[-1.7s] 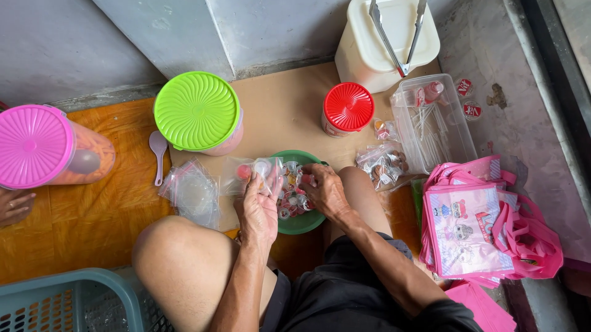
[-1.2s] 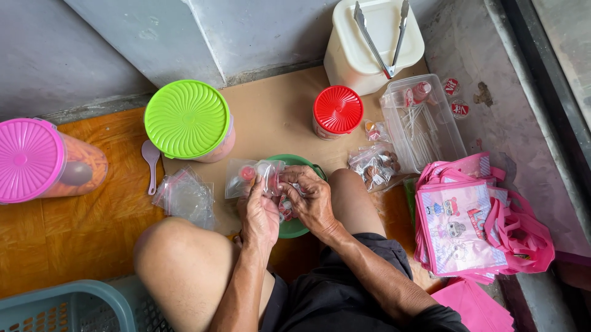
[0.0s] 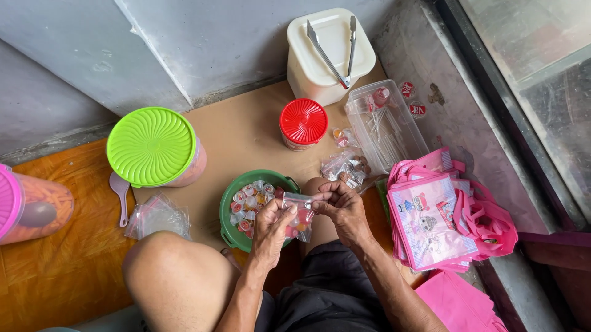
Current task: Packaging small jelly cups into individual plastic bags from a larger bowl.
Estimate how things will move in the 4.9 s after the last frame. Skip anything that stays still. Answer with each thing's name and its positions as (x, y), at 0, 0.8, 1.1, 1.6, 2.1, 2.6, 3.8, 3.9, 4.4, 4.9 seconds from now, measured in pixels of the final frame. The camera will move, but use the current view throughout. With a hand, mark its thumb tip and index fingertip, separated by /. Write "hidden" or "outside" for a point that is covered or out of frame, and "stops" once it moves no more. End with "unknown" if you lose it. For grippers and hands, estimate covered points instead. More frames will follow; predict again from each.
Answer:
left hand: (295, 205)/(296, 209) (300, 215)/(290, 201) (295, 215)/(285, 207) (293, 215)/(281, 204) (296, 219)/(285, 206) (293, 215)/(284, 203) (296, 213)/(284, 205) (297, 213)/(284, 206) (300, 218)/(290, 207) (288, 213)/(276, 205)
right hand: (312, 204)/(320, 189) (304, 211)/(312, 200) (298, 216)/(303, 204) (306, 214)/(310, 201) (301, 220)/(305, 208) (304, 216)/(307, 208) (303, 214)/(309, 203) (303, 214)/(309, 203) (301, 217)/(308, 207) (304, 212)/(314, 206)

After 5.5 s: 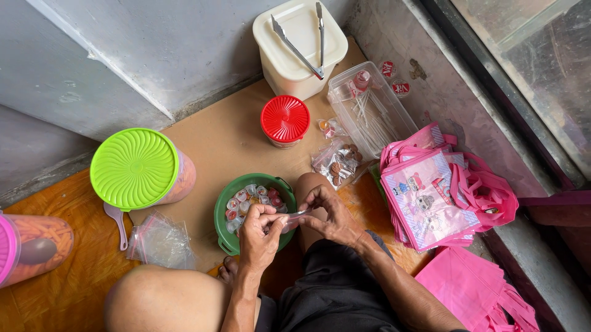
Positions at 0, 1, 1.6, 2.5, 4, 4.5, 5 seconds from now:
clear plastic bag with red jelly cups: (292, 220) (286, 229) (287, 234) (320, 136) stops
clear plastic zip bag: hidden hidden hidden hidden hidden (225, 274) (271, 227)
left hand: (284, 217)/(274, 212) (283, 210)/(262, 204) (270, 208)/(262, 205) (172, 226)/(175, 214) (162, 329)/(161, 319) (211, 271)/(212, 268) (280, 230)/(258, 228)
right hand: (298, 221)/(305, 204) (280, 224)/(282, 222) (292, 239)/(288, 219) (303, 187)/(310, 174) (294, 195)/(303, 178) (240, 275)/(237, 260) (278, 231)/(284, 235)

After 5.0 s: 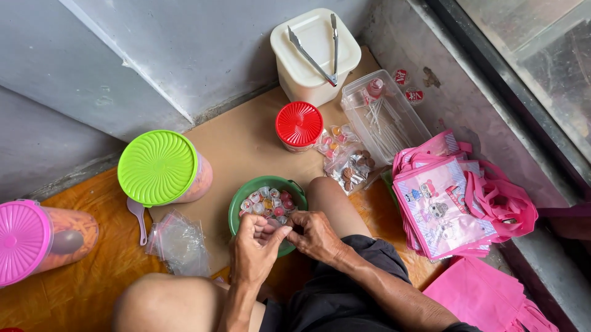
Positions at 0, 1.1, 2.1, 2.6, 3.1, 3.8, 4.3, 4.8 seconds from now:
clear plastic zip bag: (280, 227) (282, 230) (279, 226) (280, 221) (283, 219) (275, 203) (217, 213) (215, 214)
left hand: (289, 229)/(268, 227) (278, 221)/(265, 218) (275, 226)/(267, 219) (275, 229)/(267, 224) (277, 232)/(269, 225) (266, 204)/(273, 206) (207, 200)/(219, 197) (228, 202)/(229, 200)
right hand: (287, 230)/(293, 235) (282, 227)/(283, 234) (281, 230)/(284, 234) (285, 228)/(287, 231) (287, 224)/(291, 219) (287, 207)/(294, 210) (287, 210)/(283, 210) (286, 219)/(292, 219)

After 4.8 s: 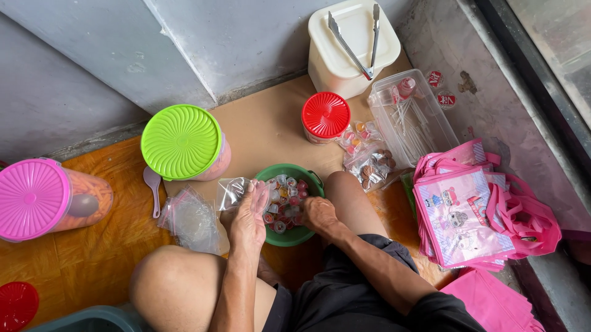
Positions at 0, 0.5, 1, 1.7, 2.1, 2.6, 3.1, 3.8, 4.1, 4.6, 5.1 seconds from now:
clear plastic zip bag: (239, 195) (254, 190) (230, 198) (233, 197) (235, 196) (247, 192) (243, 194) (234, 195) (235, 193) (237, 192) (240, 192)
red jelly cup: hidden (275, 199) (252, 199) (253, 199) (252, 199) hidden hidden hidden hidden hidden hidden
pink jelly cup: hidden hidden hidden hidden (268, 208) (275, 192) (263, 186) (253, 183) stops
left hand: (253, 184)/(253, 183) (273, 182)/(258, 178) (247, 184)/(239, 185) (247, 182)/(244, 185) (250, 182)/(244, 184) (269, 182)/(254, 178) (262, 181)/(250, 176) (249, 181)/(240, 181) (242, 180)/(242, 177) (245, 178)/(245, 173) (256, 182)/(247, 174)
right hand: (302, 209)/(308, 210) (282, 200)/(283, 203) (274, 214)/(273, 210) (271, 225)/(270, 223) (275, 208)/(274, 210) (274, 187)/(276, 195) (270, 191)/(269, 189) (269, 226)/(267, 221) (270, 228)/(272, 226) (260, 217)/(267, 211) (269, 187)/(269, 185)

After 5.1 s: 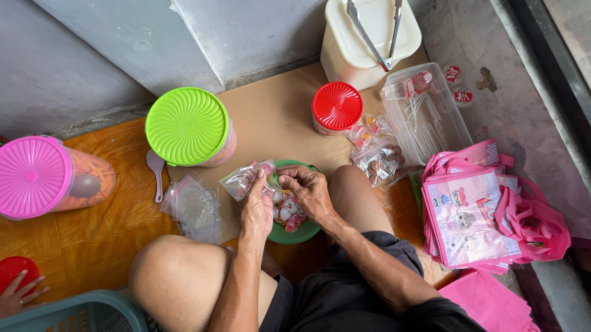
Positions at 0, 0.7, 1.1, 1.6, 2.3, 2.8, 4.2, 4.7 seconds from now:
clear plastic zip bag: (248, 181) (243, 178) (240, 181) (242, 182) (242, 180) (265, 177) (286, 173) (289, 173)
pink jelly cup: (262, 172) (260, 172) (255, 174) (258, 174) (257, 173) (280, 168) stops
green jelly cup: (274, 180) (260, 187) (256, 188) (259, 188) (258, 186) (281, 183) (299, 182) (304, 181)
left hand: (264, 172)/(254, 162) (256, 170)/(250, 163) (245, 169)/(248, 164) (245, 169)/(249, 163) (245, 169)/(248, 162) (277, 166)/(275, 156) (290, 172)/(284, 157) (286, 175)/(289, 152)
right hand: (278, 177)/(278, 175) (299, 203)/(292, 200) (294, 198)/(293, 194) (283, 206)/(283, 202) (280, 184)/(285, 174) (292, 179)/(298, 169) (313, 172)/(305, 170) (307, 169)/(303, 167)

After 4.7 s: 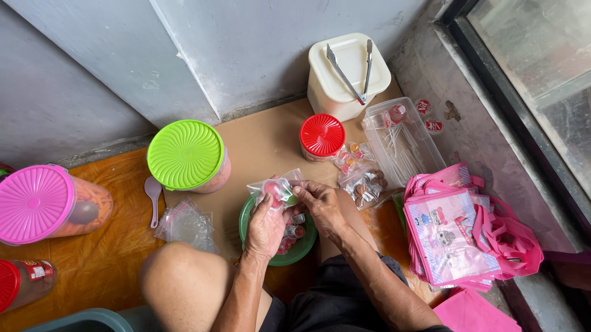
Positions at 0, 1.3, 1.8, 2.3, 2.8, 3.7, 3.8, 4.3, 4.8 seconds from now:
clear plastic zip bag: (276, 191) (302, 214) stops
green jelly cup: (290, 198) (307, 211) (309, 212) (310, 215) stops
left hand: (273, 191)/(277, 173) (300, 196)/(303, 196) (302, 198)/(305, 202) (304, 201)/(306, 204) (301, 200)/(304, 202) (304, 199)/(306, 206) (304, 199)/(306, 206) (302, 200)/(304, 204) (306, 205)/(295, 192)
right hand: (293, 188)/(289, 187) (309, 195)/(309, 197) (309, 196)/(309, 197) (309, 199)/(317, 191) (311, 197)/(319, 191) (309, 199)/(316, 193) (309, 201)/(317, 192) (312, 199)/(320, 192) (309, 203)/(318, 195)

